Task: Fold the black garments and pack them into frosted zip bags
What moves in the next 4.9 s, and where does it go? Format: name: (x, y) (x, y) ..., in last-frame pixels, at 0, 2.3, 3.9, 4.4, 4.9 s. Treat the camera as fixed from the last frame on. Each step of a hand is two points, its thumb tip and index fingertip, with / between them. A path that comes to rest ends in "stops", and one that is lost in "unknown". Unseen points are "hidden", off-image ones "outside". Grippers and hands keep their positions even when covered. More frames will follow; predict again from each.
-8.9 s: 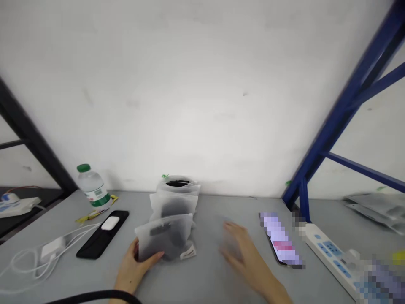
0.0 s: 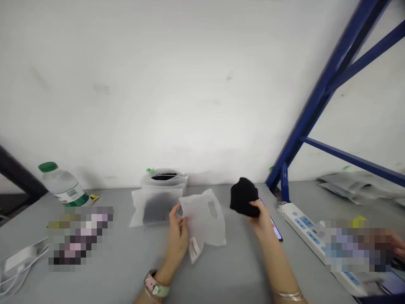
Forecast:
frosted zip bag with label: (204, 222) (215, 197) stops
black garment: (244, 198) hidden hidden hidden (222, 255)

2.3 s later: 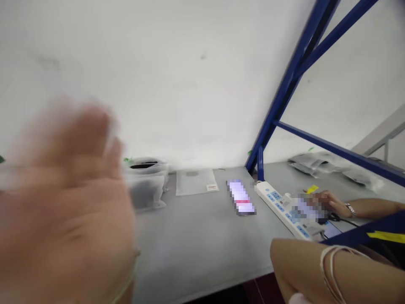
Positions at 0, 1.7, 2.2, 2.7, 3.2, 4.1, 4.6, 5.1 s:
black garment: hidden hidden hidden (199, 230) (181, 234) (180, 244) (178, 233) (187, 246)

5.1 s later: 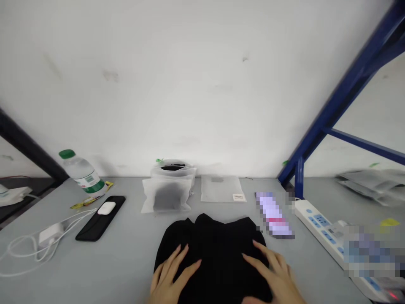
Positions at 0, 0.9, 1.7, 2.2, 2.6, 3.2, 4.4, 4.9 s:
plain frosted zip bag: (167, 195) (165, 199) (204, 204) (212, 219) (211, 219) (222, 187) stops
black garment: (167, 198) (166, 203) (202, 208) (213, 214) (222, 208) (276, 189) (266, 191) (215, 239)
right hand: (248, 298)/(244, 264) (176, 192)/(176, 186) (227, 194)/(218, 204) (218, 216)/(211, 213) (220, 212)/(217, 204) (282, 185)/(277, 181) (268, 187)/(263, 187) (221, 243)/(224, 225)

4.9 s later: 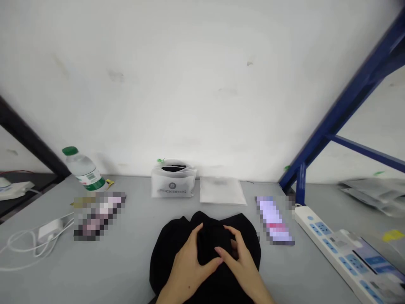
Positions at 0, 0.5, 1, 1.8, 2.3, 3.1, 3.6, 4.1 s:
black garment: (214, 241) (202, 253) (206, 265) (213, 262) (208, 273) (206, 255) (207, 268) (207, 268)
left hand: (214, 253)/(205, 224) (186, 246)/(182, 221) (170, 267)/(184, 236) (182, 236)/(179, 231) outside (173, 255)/(172, 230) (163, 192)/(162, 193) (169, 198)/(167, 197)
right hand: (220, 245)/(223, 227) (223, 264)/(227, 228) (242, 279)/(240, 244) (265, 237)/(259, 228) unknown

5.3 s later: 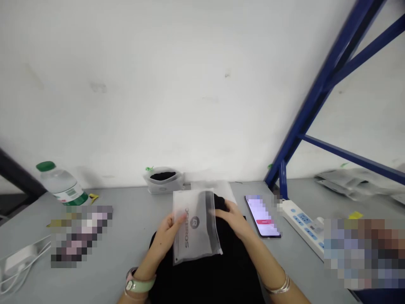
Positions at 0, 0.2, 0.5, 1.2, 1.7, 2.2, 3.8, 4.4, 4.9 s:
frosted zip bag with logo: (196, 225) (196, 219) (209, 191) (214, 195) stops
black garment: (214, 213) (239, 204) (266, 195) (253, 204) (203, 233) (196, 249) (214, 243) (209, 261) (200, 258)
left hand: (188, 215)/(190, 212) (185, 208)/(177, 193) (204, 198)/(193, 187) (220, 205)/(223, 196) (192, 216)/(193, 216) (179, 252)/(185, 231) (193, 221)/(196, 220) (175, 269)/(176, 264) unknown
right hand: (211, 211)/(208, 203) (242, 194)/(238, 191) (272, 189)/(268, 186) (254, 194)/(248, 192) (206, 246)/(209, 223) (208, 266)/(205, 230) (244, 225)/(243, 223) (256, 284)/(255, 282) (239, 290)/(232, 257)

